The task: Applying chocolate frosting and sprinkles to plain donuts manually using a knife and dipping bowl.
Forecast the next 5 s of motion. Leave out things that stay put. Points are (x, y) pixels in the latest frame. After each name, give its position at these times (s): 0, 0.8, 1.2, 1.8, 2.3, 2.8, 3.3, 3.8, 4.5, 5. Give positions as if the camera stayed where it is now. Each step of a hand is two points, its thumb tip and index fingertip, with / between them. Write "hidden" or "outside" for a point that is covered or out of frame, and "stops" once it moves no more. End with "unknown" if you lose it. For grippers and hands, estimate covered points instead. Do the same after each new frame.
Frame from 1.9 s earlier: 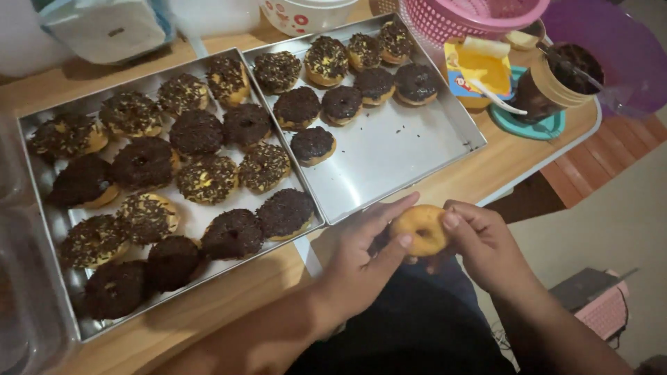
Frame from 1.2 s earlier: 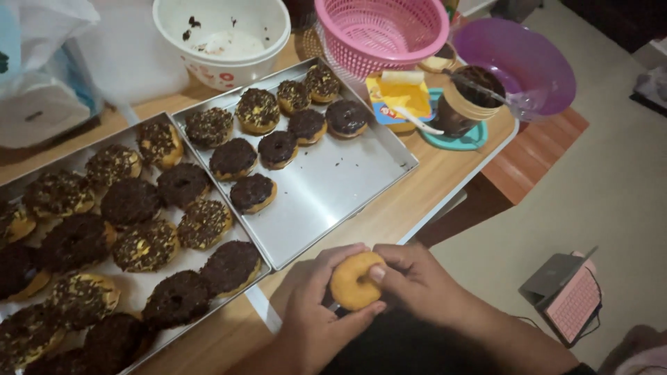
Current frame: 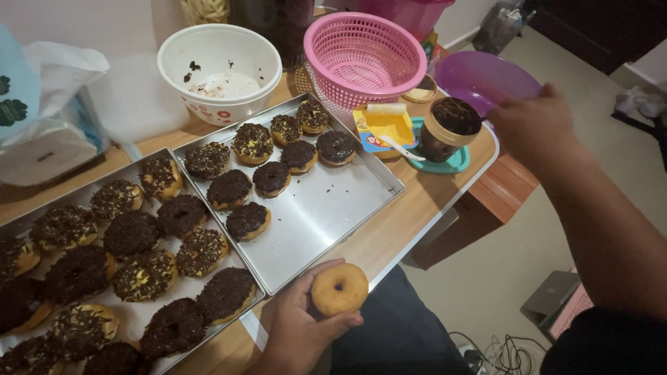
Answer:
ring donut: (340, 290) (353, 285) (413, 203) (386, 223) (344, 264) (337, 263) (335, 266) (339, 271) (332, 268) (334, 268)
metal spreading knife: (485, 112) (497, 124) (498, 114) (442, 203) (390, 241) (385, 247) (408, 259) (396, 261) (384, 258) (378, 282)
left hand: (362, 317)/(342, 263) (375, 310)/(350, 255) (436, 221)/(403, 190) (409, 245)/(384, 199) (358, 289)/(337, 233) (355, 291)/(329, 242) (357, 295)/(325, 250) (358, 302)/(326, 256) (356, 294)/(317, 253) (357, 294)/(323, 253)
right hand: (515, 132)/(501, 125) (515, 127)/(510, 128) (519, 123)/(514, 130) (475, 200)/(472, 200) (424, 239)/(420, 231) (428, 249)/(428, 247) (438, 260)/(438, 264) (432, 261)/(426, 255) (415, 281)/(408, 271) (417, 301)/(405, 282)

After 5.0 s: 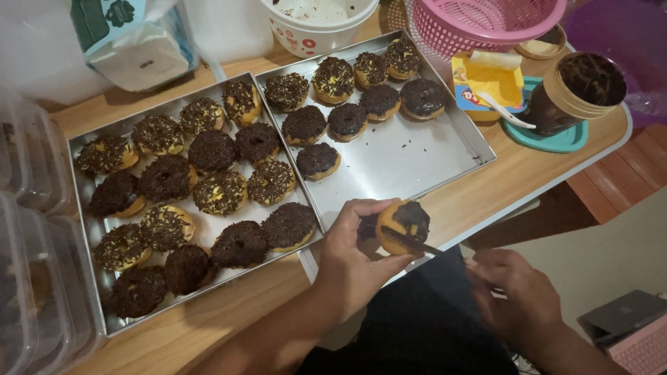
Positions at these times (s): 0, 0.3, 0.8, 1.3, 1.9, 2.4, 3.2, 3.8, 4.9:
metal spreading knife: (438, 252) (447, 250) (455, 234) (457, 250) (452, 228) (432, 259) (539, 170) (630, 94) (637, 97)
left hand: (422, 258)/(393, 208) (425, 260)/(396, 210) (421, 264)/(402, 209) (420, 260)/(395, 206) (425, 268)/(400, 212) (420, 269)/(395, 221) (420, 260)/(399, 203) (423, 260)/(401, 201) (419, 254)/(396, 190)
right hand: (476, 282)/(468, 259) (478, 270)/(472, 258) (485, 256)/(487, 246) (492, 265)/(484, 255) (485, 251)/(476, 246) (485, 260)/(483, 257) (654, 98)/(623, 85) outside/(664, 104) (661, 119)/(645, 141)

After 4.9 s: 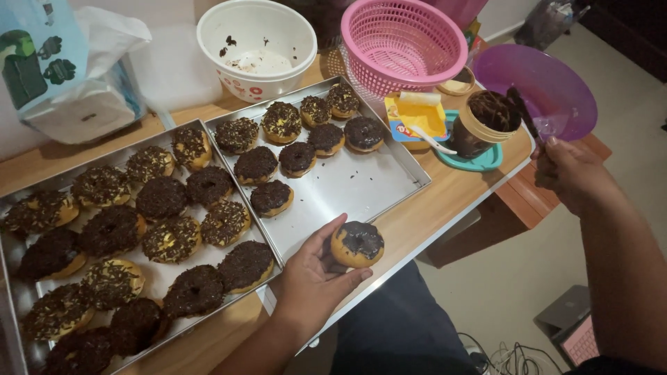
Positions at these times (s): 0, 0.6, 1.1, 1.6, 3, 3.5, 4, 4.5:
ring donut: (357, 245) (354, 243) (353, 239) (353, 239) (365, 247) (369, 251) (366, 253) (359, 244)
metal spreading knife: (529, 123) (468, 182) (409, 239) (424, 228) (416, 237) (413, 243) (423, 257) (429, 254)
left hand: (371, 275)/(346, 218) (368, 271)/(341, 217) (364, 270)/(337, 210) (360, 271)/(340, 220) (365, 274)/(356, 220) (368, 276)/(361, 229) (361, 271)/(361, 239) (345, 260)/(356, 227)
right hand: (549, 140)/(541, 158) (495, 191)/(494, 211) (437, 247)/(429, 235) (456, 226)/(447, 228) (440, 235)/(440, 234) (440, 236)/(437, 235) (457, 235)/(446, 243) (448, 234)/(445, 238)

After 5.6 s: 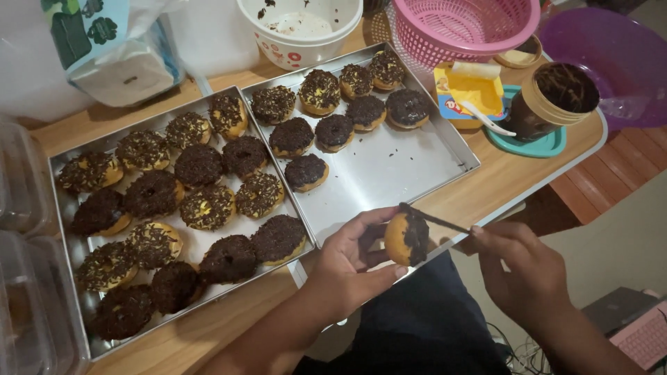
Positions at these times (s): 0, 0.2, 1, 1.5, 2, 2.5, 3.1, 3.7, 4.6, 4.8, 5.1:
metal spreading knife: (450, 225) (447, 254) (456, 247) (466, 239) (468, 247) (465, 250) (453, 256) (451, 231) (432, 243) (445, 248) (480, 240)
left hand: (407, 271)/(402, 214) (409, 270)/(403, 213) (400, 258)/(399, 219) (393, 250)/(401, 221) (381, 256)/(395, 206) (384, 263)/(397, 211) (403, 265)/(401, 213) (408, 271)/(404, 216) (406, 265)/(400, 222) (402, 266)/(400, 220) (391, 271)/(394, 224)
right hand: (477, 242)/(478, 235) (484, 247)/(481, 246) (478, 240)/(480, 237) (499, 228)/(493, 233) (501, 234)/(496, 237) (503, 236)/(494, 244) (483, 242)/(476, 248) (489, 243)/(490, 241) (459, 252)/(453, 250) (468, 256)/(461, 252) (500, 253)/(495, 253)

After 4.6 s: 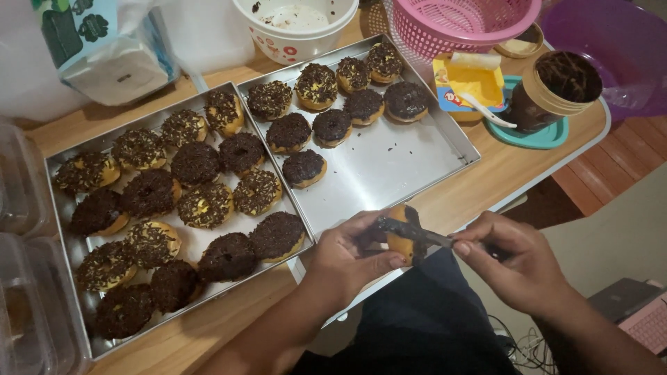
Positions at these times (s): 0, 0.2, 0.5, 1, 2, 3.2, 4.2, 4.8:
ring donut: (404, 235) (404, 237) (397, 239) (404, 239) (398, 236) (393, 236) (387, 230) (389, 222)
metal spreading knife: (432, 237) (446, 242) (480, 234) (429, 229) (456, 235) (474, 221) (586, 85) (580, 76)
left hand: (406, 260)/(400, 217) (401, 261)/(399, 215) (390, 266)/(394, 219) (401, 264)/(397, 224) (389, 254)/(392, 219) (364, 250)/(390, 214) (359, 244)/(380, 214) (360, 235)/(382, 214)
right hand: (460, 247)/(453, 245) (469, 250)/(462, 247) (501, 247)/(496, 246) (462, 240)/(459, 237) (494, 235)/(489, 235) (510, 221)/(508, 224) (618, 108)/(616, 99) (603, 117)/(610, 102)

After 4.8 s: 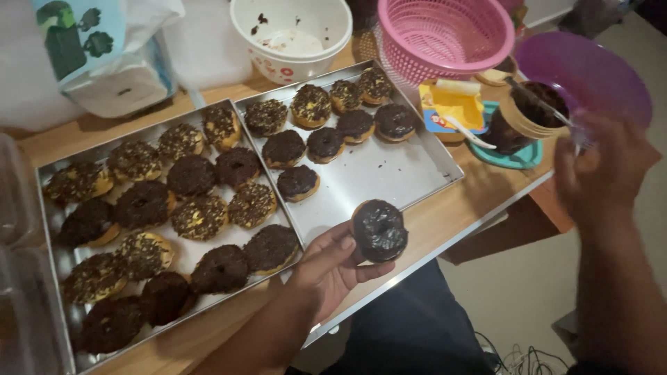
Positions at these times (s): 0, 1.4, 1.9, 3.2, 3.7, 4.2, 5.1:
ring donut: (378, 230) (492, 204) (547, 219) hidden hidden (547, 269) (426, 280)
white plastic sprinkle bowl: (291, 33) (291, 33) (301, 18) (442, 213) (450, 260) (437, 281) (445, 288)
left hand: (351, 242)/(371, 223) (324, 134)/(334, 125) (260, 17)/(257, 49) (350, 304)/(337, 310) (386, 310)/(365, 334) (376, 313)/(358, 342) (385, 330)/(365, 359)
right hand: (566, 138)/(572, 124) (515, 229)/(499, 182) (535, 223)/(533, 202) unknown

